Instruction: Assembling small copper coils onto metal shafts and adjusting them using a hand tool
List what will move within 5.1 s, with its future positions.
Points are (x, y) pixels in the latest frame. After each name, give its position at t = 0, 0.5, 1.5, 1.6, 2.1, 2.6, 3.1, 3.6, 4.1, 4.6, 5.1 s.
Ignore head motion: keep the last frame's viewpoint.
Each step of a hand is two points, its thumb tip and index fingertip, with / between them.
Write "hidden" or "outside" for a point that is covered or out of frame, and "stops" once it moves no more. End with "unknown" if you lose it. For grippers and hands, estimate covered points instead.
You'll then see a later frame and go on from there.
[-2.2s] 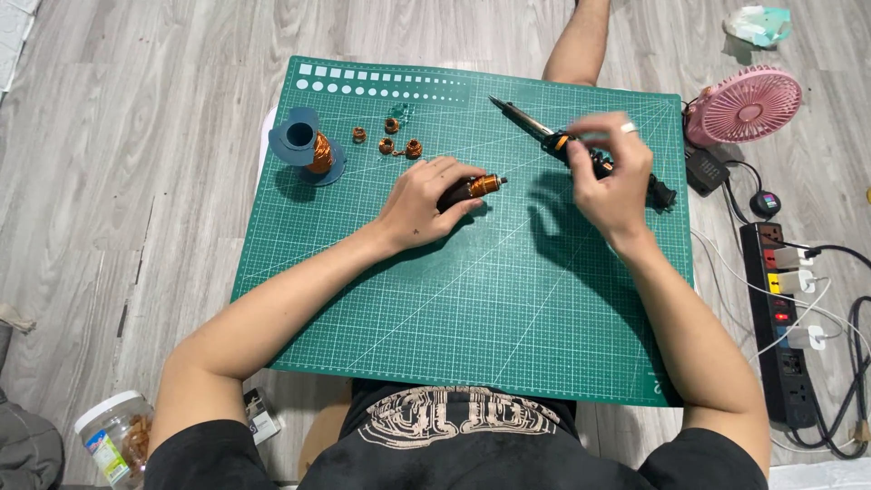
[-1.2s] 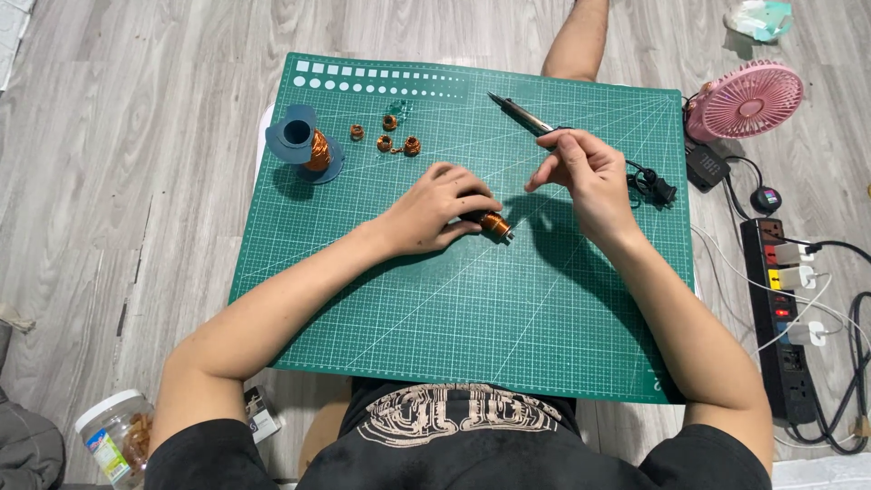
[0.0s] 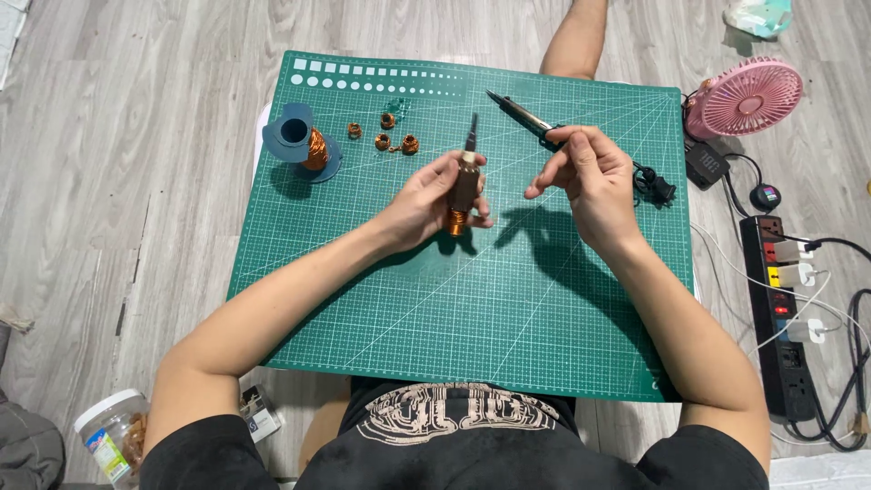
wooden-handled tool with copper coil: (464, 186) (439, 161) (384, 140) (396, 143) (441, 180) (436, 177) (435, 173) (442, 182) (446, 194) (450, 205) (451, 202)
thin wire strand: hidden hidden hidden hidden hidden hidden hidden (483, 206) (487, 217) (493, 222) (496, 224)
left hand: (457, 155)/(487, 156) (443, 149)/(450, 145) (388, 128)/(393, 127) (411, 136)/(413, 129) (481, 205)/(470, 177) (471, 190)/(461, 182) (475, 196)/(461, 177) (478, 211)/(472, 186) (481, 220)/(475, 205) (482, 237)/(484, 218) (480, 228)/(481, 212)
right hand: (579, 135)/(553, 134) (702, 100)/(671, 89) (819, 113)/(821, 62) (723, 99)/(697, 123) (509, 178)/(492, 165) (506, 190)/(494, 182) (502, 192)/(498, 149) (486, 200)/(488, 200) (497, 218)/(495, 226) (505, 219)/(510, 230) (507, 224)/(517, 235)

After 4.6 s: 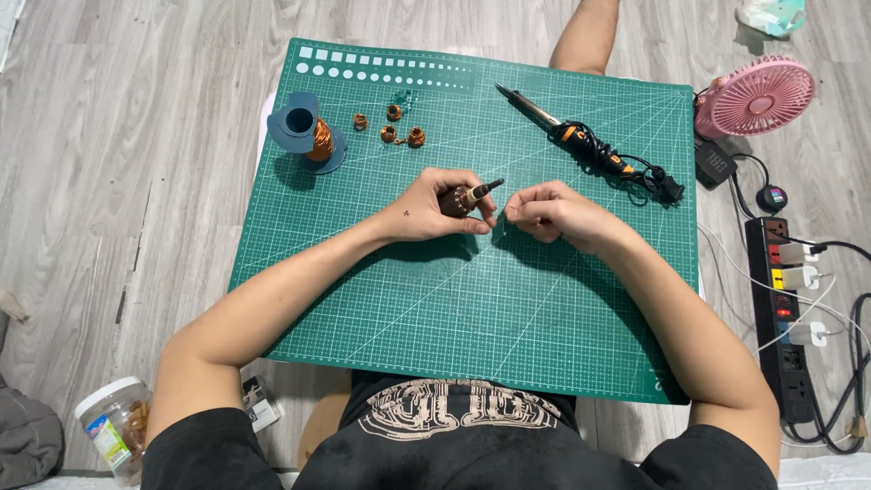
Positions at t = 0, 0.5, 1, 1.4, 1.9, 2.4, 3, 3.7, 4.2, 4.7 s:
wooden-handled tool with copper coil: (460, 200) (461, 196) (464, 201) (466, 206) (464, 203) (450, 173) (457, 173) (470, 189) stops
thin wire strand: (502, 218) (505, 220) (502, 230) (501, 230) (500, 231) (502, 201) stops
left hand: (492, 233)/(494, 213) (490, 223)/(491, 208) (496, 232)/(494, 217) (497, 238)/(496, 219) (497, 235)/(495, 218) (492, 194)/(478, 174) (483, 183)/(482, 165) (479, 178)/(483, 175) (483, 181)/(483, 178) (481, 182)/(481, 182)
right hand: (514, 215)/(519, 227) (516, 221)/(526, 232) (513, 225)/(517, 235) (509, 222)/(510, 234) (510, 222)/(510, 235) (505, 210)/(504, 208) (511, 191)/(511, 196) (513, 200)/(511, 202) stops

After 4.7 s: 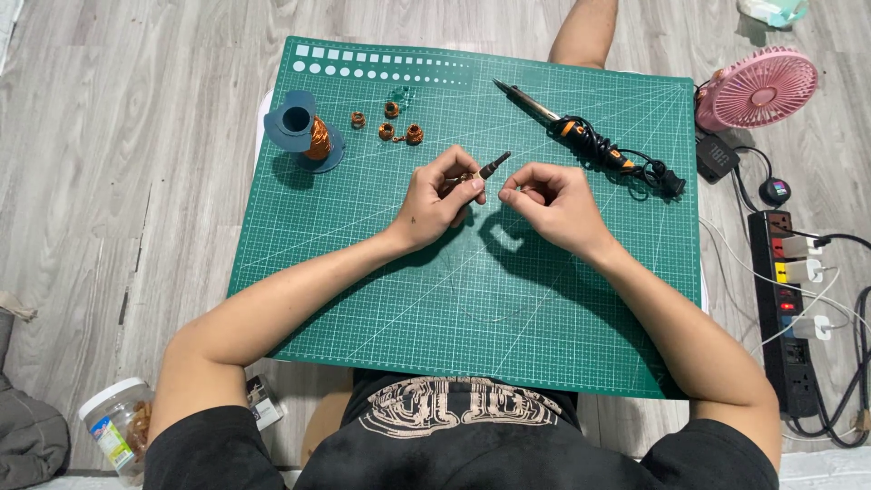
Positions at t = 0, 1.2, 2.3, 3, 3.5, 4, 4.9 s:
wooden-handled tool with copper coil: (463, 184) (473, 218) (469, 210) (464, 205) (467, 211) (468, 213) (466, 206)
thin wire strand: (501, 193) (499, 212) (491, 210) (495, 203) (491, 214) (498, 204) (493, 202)
left hand: (479, 179)/(478, 180) (491, 226)/(485, 207) (486, 212)/(489, 197) (485, 201)/(485, 192) (487, 212)/(487, 204) (489, 217)/(488, 196) (483, 210)/(484, 192)

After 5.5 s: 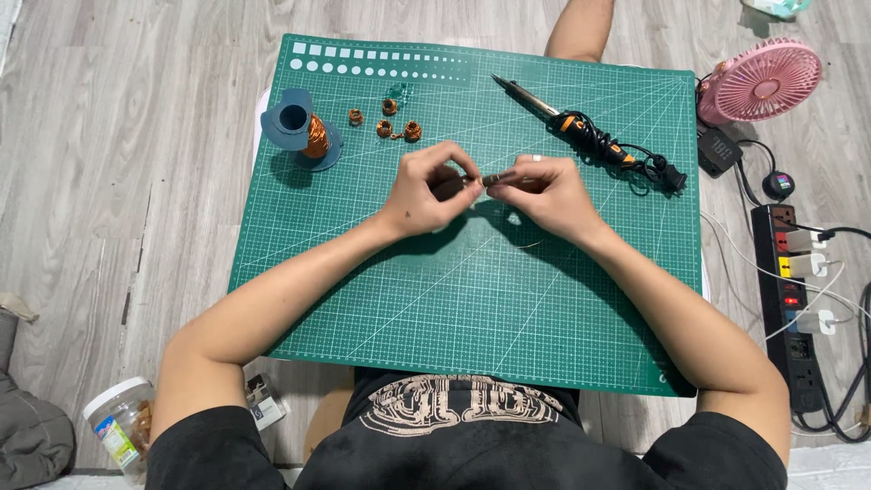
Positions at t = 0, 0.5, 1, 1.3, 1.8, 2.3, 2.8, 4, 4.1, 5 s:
wooden-handled tool with copper coil: (459, 186) (461, 191) (460, 183) (461, 184) (461, 194) (460, 192) (446, 173) (454, 182) stops
thin wire strand: (520, 244) (522, 248) (519, 250) (514, 249) (506, 246) (494, 235) (486, 233) (482, 192) stops
left hand: (476, 183)/(475, 177) (483, 188)/(478, 180) (478, 183)/(473, 183) (478, 188)/(480, 189) (478, 199)/(489, 192) (479, 195)/(482, 192) (464, 166)/(473, 165) (475, 179)/(477, 172) stops
right hand: (491, 196)/(491, 189) (492, 180)/(495, 198) (491, 185)/(492, 192) (493, 186)/(488, 183) (496, 182)/(493, 177) (512, 170)/(502, 171) (512, 186)/(493, 163) (489, 195)/(486, 180) stops

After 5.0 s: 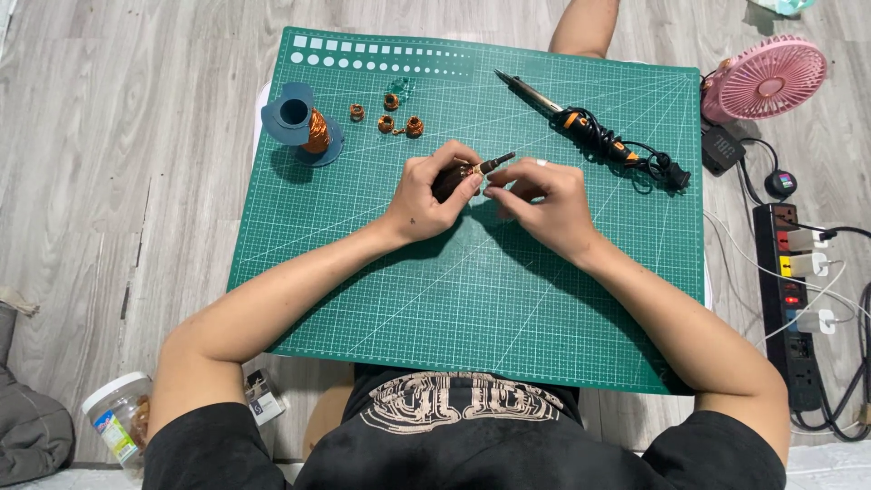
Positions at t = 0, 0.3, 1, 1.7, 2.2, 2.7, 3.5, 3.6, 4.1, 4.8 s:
wooden-handled tool with copper coil: (456, 177) (452, 177) (468, 177) (470, 208) (469, 175) (482, 197) stops
thin wire strand: (486, 189) (481, 184) (492, 189) (502, 183) (494, 187) (508, 183) (498, 185) (500, 185) (508, 181) (501, 186)
left hand: (479, 175)/(479, 171) (476, 170)/(479, 166) (487, 182)/(479, 166) (491, 214)/(488, 200) (486, 187)/(485, 158) (495, 207)/(503, 184) (492, 201)/(499, 178) (493, 204)/(501, 180) (497, 210)/(509, 186) (493, 202)/(500, 182)
right hand: (493, 187)/(489, 179) (500, 184)/(486, 188) (508, 190)/(490, 190) (513, 181)/(506, 176) (504, 189)/(499, 186) (512, 177)/(518, 175) (508, 178)/(507, 180) (513, 177)/(511, 183) (511, 178)/(512, 173) (510, 181)/(508, 183)

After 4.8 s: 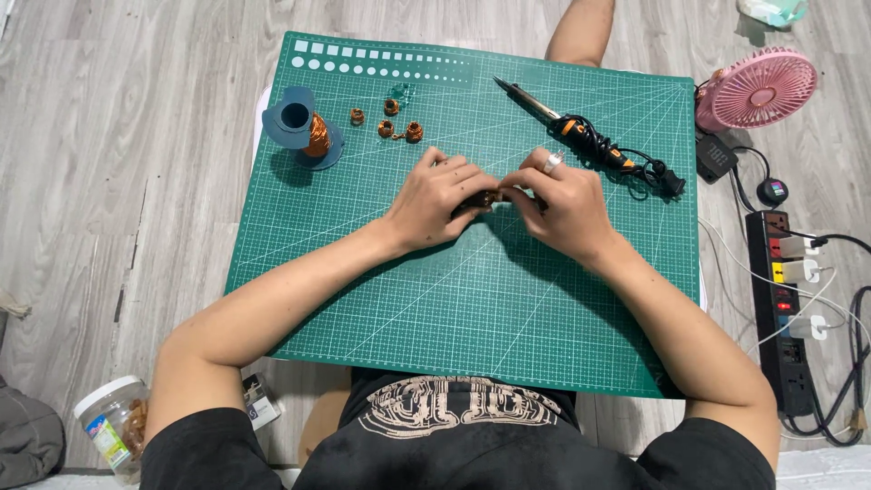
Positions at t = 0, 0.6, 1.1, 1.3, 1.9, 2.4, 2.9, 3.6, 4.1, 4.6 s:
wooden-handled tool with copper coil: (479, 199) (479, 197) (468, 178) (468, 186) (459, 182) (453, 171) (443, 162) (437, 158) (434, 157) (429, 156)
left hand: (492, 206)/(499, 186) (497, 210)/(504, 184) (486, 185)/(487, 162) (488, 189)/(485, 172) (482, 183)/(480, 169) (475, 168)/(482, 155) (443, 149)/(460, 151) (421, 129)/(437, 132) (417, 126)/(433, 127) (408, 121)/(426, 123)
right hand: (508, 184)/(507, 187) (506, 185)/(506, 184) (498, 195)/(489, 187) (496, 191)/(494, 193) (501, 184)/(502, 169) (497, 199)/(506, 163) (468, 227)/(462, 211) (463, 238)/(452, 215) (493, 209)/(500, 209) (480, 214)/(485, 213)

